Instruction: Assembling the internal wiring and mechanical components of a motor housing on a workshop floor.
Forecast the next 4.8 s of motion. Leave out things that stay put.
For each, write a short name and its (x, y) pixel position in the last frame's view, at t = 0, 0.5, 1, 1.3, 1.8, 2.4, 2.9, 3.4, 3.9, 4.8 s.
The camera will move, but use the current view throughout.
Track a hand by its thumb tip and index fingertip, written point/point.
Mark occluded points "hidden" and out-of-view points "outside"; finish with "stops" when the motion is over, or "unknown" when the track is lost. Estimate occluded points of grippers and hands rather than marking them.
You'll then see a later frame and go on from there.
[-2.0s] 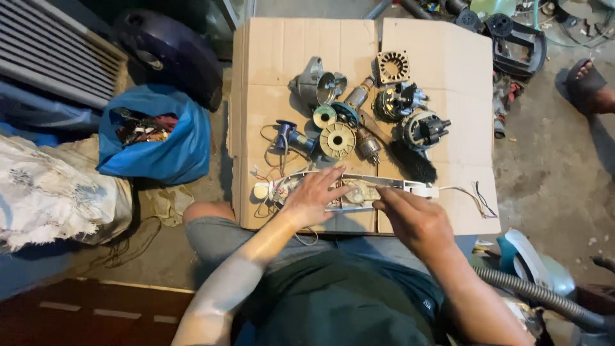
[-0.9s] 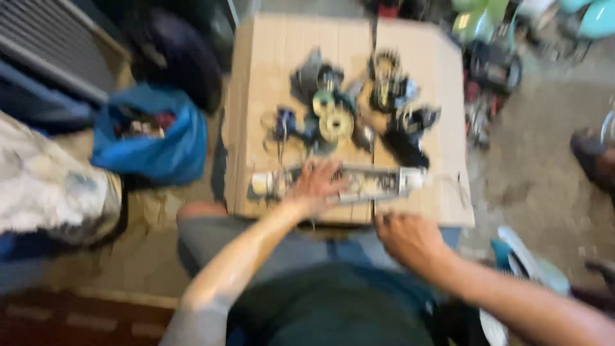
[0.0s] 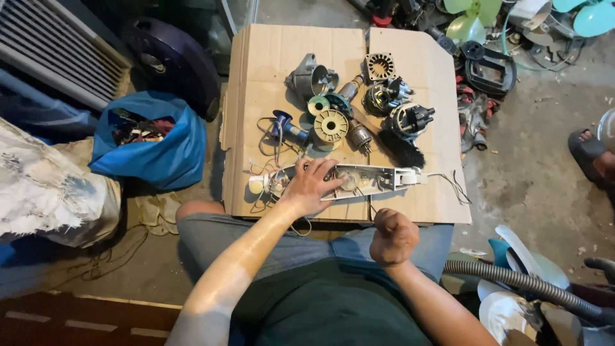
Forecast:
thin metal screwdriver: (371, 206) (357, 201) (363, 195) (372, 196) (380, 205) (370, 198) (377, 171) (371, 178) (366, 177) (341, 179)
right hand: (408, 230)/(387, 237) (352, 233)/(345, 230) (372, 219)/(370, 211) (392, 212)/(389, 206) (397, 224)/(394, 223) (395, 226)/(389, 214) (389, 177)/(391, 161) (385, 179)/(387, 168) (379, 178)/(380, 167) (351, 183)/(339, 179)

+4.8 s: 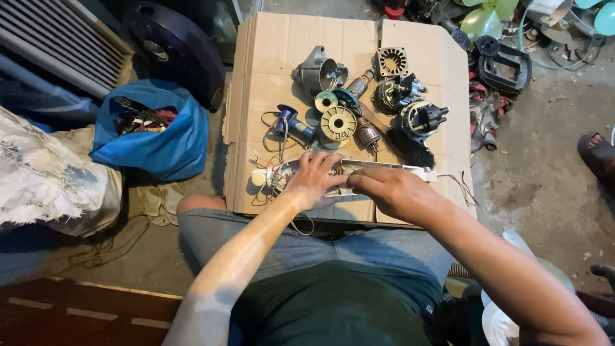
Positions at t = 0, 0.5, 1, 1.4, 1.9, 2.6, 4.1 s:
thin metal screwdriver: (350, 183) (364, 189) (355, 188) (366, 188) (371, 188) (375, 193) (376, 178)
right hand: (361, 186)/(347, 182) (369, 187)/(360, 168) (360, 188)/(365, 187) (382, 195)/(373, 189) (381, 186)/(371, 171) (402, 203)/(406, 208) (403, 193)/(400, 187)

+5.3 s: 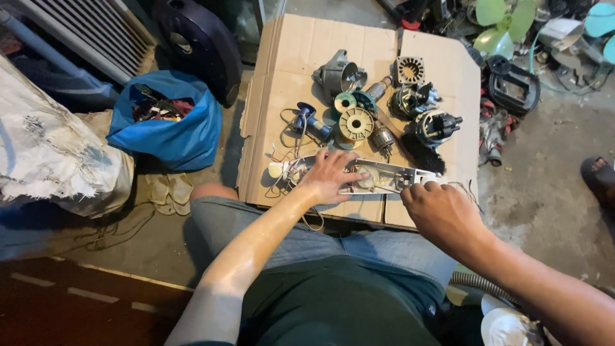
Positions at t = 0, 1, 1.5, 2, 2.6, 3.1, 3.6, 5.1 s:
thin metal screwdriver: (390, 190) (417, 190) (398, 177) (393, 172) (389, 171) (389, 171) (383, 170) (380, 167)
left hand: (347, 196)/(363, 178) (344, 198)/(360, 175) (347, 196)/(352, 171) (348, 193)/(351, 167) stops
right hand: (417, 200)/(416, 198) (435, 202)/(441, 202) (420, 186)/(423, 184) (410, 178)/(412, 175) (405, 178)/(407, 176) (404, 179)/(407, 176) (401, 182)/(405, 180) (395, 178)/(399, 178)

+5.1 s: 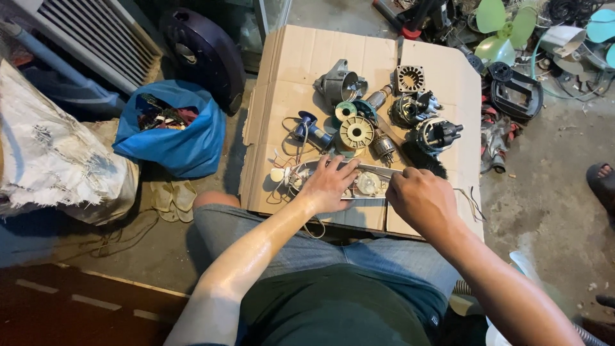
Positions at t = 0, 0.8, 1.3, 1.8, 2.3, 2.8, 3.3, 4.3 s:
right hand: (395, 185)/(400, 185) (393, 192)/(400, 191) (411, 176)/(415, 173) (408, 165)/(411, 165) (405, 165)/(407, 164) (404, 164)/(407, 163) (405, 164)/(409, 165) (408, 182)/(412, 182)

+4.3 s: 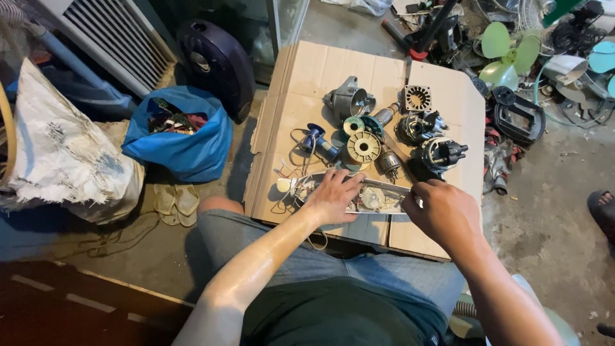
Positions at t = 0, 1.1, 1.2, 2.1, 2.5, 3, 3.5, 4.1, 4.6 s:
thin metal screwdriver: (392, 192) (384, 187) (383, 187) (385, 184) (382, 185) (378, 182) (375, 182) (379, 181) (373, 184)
right hand: (414, 197)/(418, 197) (405, 196)/(408, 195) (401, 193)/(407, 193) (406, 189)/(403, 178) (400, 188)/(397, 183) (389, 178)/(397, 169) (386, 179)/(383, 169) (391, 173)/(392, 171) (385, 183)/(384, 180)

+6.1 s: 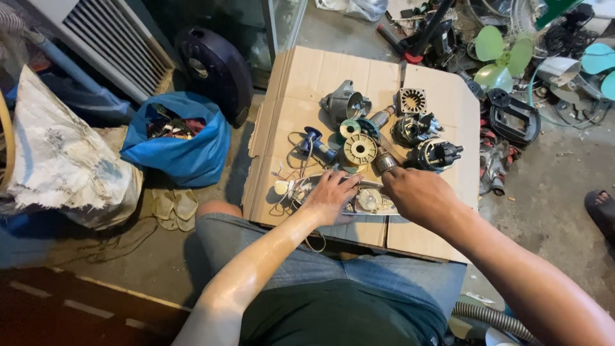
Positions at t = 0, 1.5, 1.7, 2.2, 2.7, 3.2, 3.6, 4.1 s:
thin metal screwdriver: (372, 186) (373, 185) (376, 183) (362, 184) (363, 181) (359, 179) (349, 167) (374, 180)
right hand: (393, 190)/(394, 184) (398, 192)/(406, 194) (402, 184)/(403, 180) (385, 188)/(389, 197) (388, 183)/(387, 188) (374, 181)/(381, 188) (353, 161)/(353, 174) (404, 151)/(388, 177)

